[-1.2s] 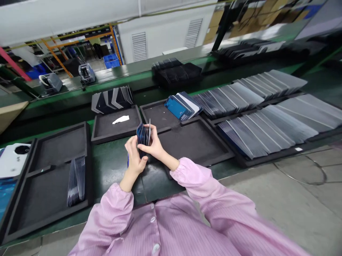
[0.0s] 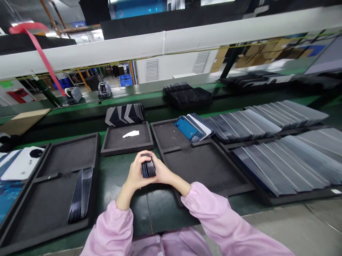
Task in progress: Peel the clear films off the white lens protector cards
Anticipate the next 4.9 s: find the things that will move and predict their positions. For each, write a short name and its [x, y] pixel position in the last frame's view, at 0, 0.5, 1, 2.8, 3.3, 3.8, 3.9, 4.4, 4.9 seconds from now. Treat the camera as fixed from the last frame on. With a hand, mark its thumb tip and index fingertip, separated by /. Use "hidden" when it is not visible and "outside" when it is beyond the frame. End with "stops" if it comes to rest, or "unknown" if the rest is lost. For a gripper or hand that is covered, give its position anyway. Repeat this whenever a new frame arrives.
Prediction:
stack of blue-backed white cards: [148, 166] [147, 169] [147, 165] [125, 173] [41, 207] [57, 200] [59, 199] [60, 196] [51, 199]
left hand: [159, 178]/[150, 158] [158, 177]/[148, 156] [156, 174]/[147, 155] [139, 180]/[106, 159] [40, 194]/[51, 194] unknown
right hand: [143, 183]/[142, 153] [141, 184]/[138, 158] [141, 184]/[138, 158] [147, 187]/[143, 152] [148, 165]/[147, 153] stops

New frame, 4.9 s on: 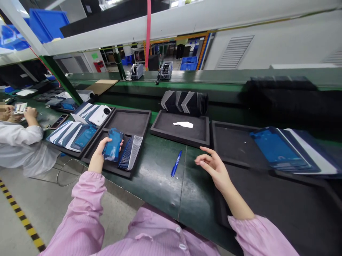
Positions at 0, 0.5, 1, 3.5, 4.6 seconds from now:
stack of blue-backed white cards: [113, 145] [111, 144] [169, 199] [123, 150] [121, 151]
left hand: [115, 138]/[122, 139] [111, 137]/[121, 138] [172, 198]/[185, 189] [125, 140]/[125, 139] [125, 134]/[128, 135]
right hand: [199, 160]/[200, 149] [196, 161]/[196, 152] [177, 164]/[162, 156] [207, 158]/[201, 149] [205, 159]/[197, 150]

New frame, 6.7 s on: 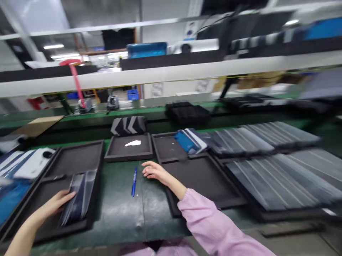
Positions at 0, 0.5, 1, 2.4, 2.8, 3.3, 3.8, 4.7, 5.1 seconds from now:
stack of blue-backed white cards: [185, 142] [185, 142] [183, 137] hidden [174, 142] [149, 165] [140, 164] [136, 163] [140, 161]
right hand: [144, 170]/[142, 168] [184, 143]/[188, 139] [182, 139]/[186, 136] unknown

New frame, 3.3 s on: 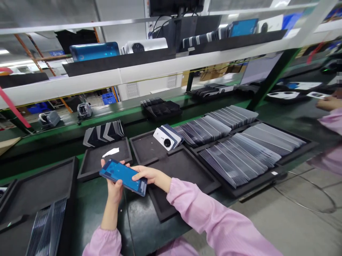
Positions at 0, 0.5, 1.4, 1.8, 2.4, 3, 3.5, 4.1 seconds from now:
stack of blue-backed white cards: [123, 176] [112, 177] [111, 174] [115, 173] [113, 173] [118, 168] [113, 177] [94, 184]
left hand: [120, 178]/[104, 159] [113, 177]/[102, 164] [107, 176]/[111, 164] [120, 171]/[105, 160] [114, 175]/[108, 162] [122, 176]/[123, 166] [121, 187]/[121, 167] [97, 182]/[106, 173]
right hand: [132, 180]/[125, 176] [123, 200]/[122, 180] [144, 150]/[143, 146] [121, 197]/[117, 165] [121, 194]/[122, 164] [120, 187]/[126, 160] [119, 196]/[124, 166] [125, 187]/[127, 165]

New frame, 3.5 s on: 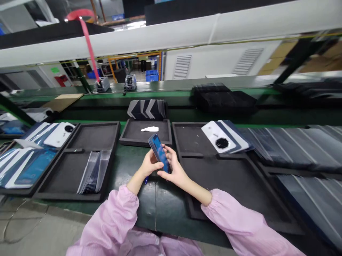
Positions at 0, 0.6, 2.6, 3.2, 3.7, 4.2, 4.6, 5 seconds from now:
stack of blue-backed white cards: [159, 154] [144, 152] [147, 153] [151, 164] [166, 169] [164, 168] [168, 164] [171, 174]
left hand: [162, 166]/[163, 146] [141, 151]/[147, 146] [149, 159]/[146, 138] [146, 156]/[161, 153] [159, 163]/[172, 160] [158, 158]/[174, 162] [176, 179]/[166, 154] [169, 170]/[165, 155]
right hand: [157, 172]/[166, 147] [165, 167]/[169, 147] [131, 159]/[142, 141] [176, 152]/[173, 147] [168, 161]/[170, 146] [169, 163]/[174, 146] [169, 167]/[170, 148] [174, 157]/[172, 150]

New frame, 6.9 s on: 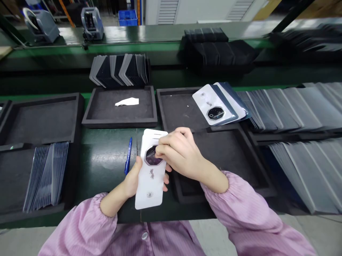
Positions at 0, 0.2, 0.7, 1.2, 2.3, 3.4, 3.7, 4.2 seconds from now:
stack of blue-backed white cards: [151, 169] [146, 168] [143, 165] [142, 165] [154, 169] [153, 168] [143, 154] [154, 168]
clear protective film: [153, 155] [172, 145] [186, 109] [185, 109] [174, 138] [156, 152] [165, 134] hidden
left hand: [137, 154]/[169, 171] [126, 151]/[164, 164] [122, 152]/[162, 163] [122, 152]/[161, 160] [140, 150]/[170, 167] [142, 151]/[169, 163] [151, 157]/[151, 151] [152, 165]/[158, 162]
right hand: [160, 147]/[160, 156] [179, 137]/[182, 145] [187, 116]/[193, 119] [185, 116]/[192, 118] [176, 132]/[183, 119] [159, 143]/[166, 121] [165, 137]/[175, 129] [155, 146]/[164, 136]

